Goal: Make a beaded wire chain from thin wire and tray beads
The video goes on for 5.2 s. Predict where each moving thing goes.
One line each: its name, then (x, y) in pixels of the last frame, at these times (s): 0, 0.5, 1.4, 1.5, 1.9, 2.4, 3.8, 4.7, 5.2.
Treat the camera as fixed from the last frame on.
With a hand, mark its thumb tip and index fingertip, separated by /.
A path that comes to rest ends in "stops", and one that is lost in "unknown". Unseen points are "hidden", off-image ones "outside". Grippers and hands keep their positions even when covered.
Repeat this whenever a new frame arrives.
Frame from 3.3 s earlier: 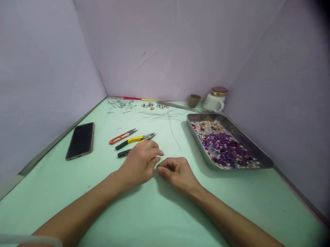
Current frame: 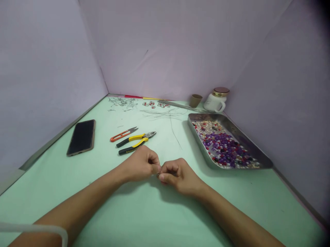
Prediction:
thin wire with red and white beads: (159, 173) (161, 167) (165, 160) (165, 160) (164, 158) (161, 161) (163, 164) (163, 164) (162, 167)
left hand: (158, 169)/(157, 173) (159, 165)/(156, 167) (161, 159)/(162, 163) (161, 160)/(161, 163) (161, 158)/(161, 162) (159, 155)/(160, 163) (161, 163)/(159, 165) (160, 161)/(161, 160) (160, 168)/(160, 169)
right hand: (161, 177)/(163, 183) (163, 168)/(161, 172) (165, 158)/(165, 163) (165, 158)/(166, 163) (166, 159)/(165, 164) (165, 164)/(162, 166) (162, 163)/(164, 169) (165, 166)/(164, 170) (164, 171)/(165, 175)

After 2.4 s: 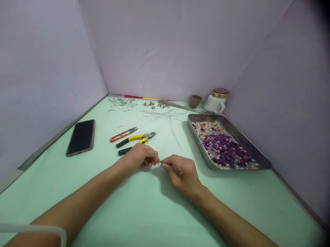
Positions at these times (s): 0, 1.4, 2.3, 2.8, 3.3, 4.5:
left hand: (158, 156)/(159, 163) (160, 164)/(158, 165) (159, 161)/(160, 160) (159, 168)/(159, 170) (158, 152)/(160, 151) (158, 158)/(158, 160)
right hand: (164, 165)/(161, 166) (161, 164)/(163, 170) (164, 166)/(164, 170) (163, 171)/(164, 175) (162, 165)/(164, 170) (164, 160)/(165, 165)

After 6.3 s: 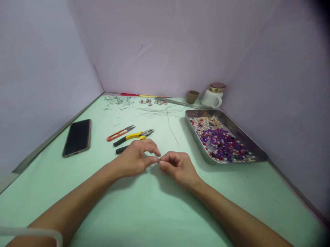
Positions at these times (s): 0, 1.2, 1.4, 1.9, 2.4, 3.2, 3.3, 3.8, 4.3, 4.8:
thin wire with red and white beads: (159, 160) (157, 153) (156, 148) (158, 147) (161, 147) (161, 149) (162, 150) (163, 160) (161, 150) (161, 153)
left hand: (157, 158)/(160, 159) (155, 146)/(154, 148) (151, 142)/(150, 141) (151, 143)/(152, 142) (153, 143)/(155, 142) (155, 145)/(157, 145) (156, 147)/(157, 147) (160, 151)/(162, 156) (154, 146)/(157, 145) (155, 149)/(157, 147)
right hand: (160, 163)/(161, 167) (158, 161)/(160, 147) (164, 153)/(162, 147) (167, 150)/(165, 147) (168, 147)/(168, 145) (168, 147)/(170, 146) (169, 146)/(169, 146) (169, 154)/(168, 151) (168, 145)/(168, 144) (168, 145)/(168, 146)

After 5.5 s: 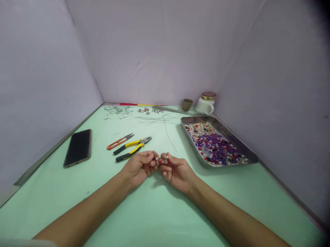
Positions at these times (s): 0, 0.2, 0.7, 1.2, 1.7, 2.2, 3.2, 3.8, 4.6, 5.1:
thin wire with red and white beads: (160, 161) (160, 163) (157, 158) (157, 155) (159, 156) (159, 156) (158, 156) (158, 154) (157, 156) (156, 156)
right hand: (165, 153)/(165, 158) (165, 155)/(165, 160) (166, 151)/(162, 154) (162, 158)/(159, 155) (163, 157)/(161, 153) (162, 156)/(163, 153) (163, 154)/(162, 156) (163, 152)/(161, 152) (159, 156)/(159, 152) (162, 151)/(159, 154)

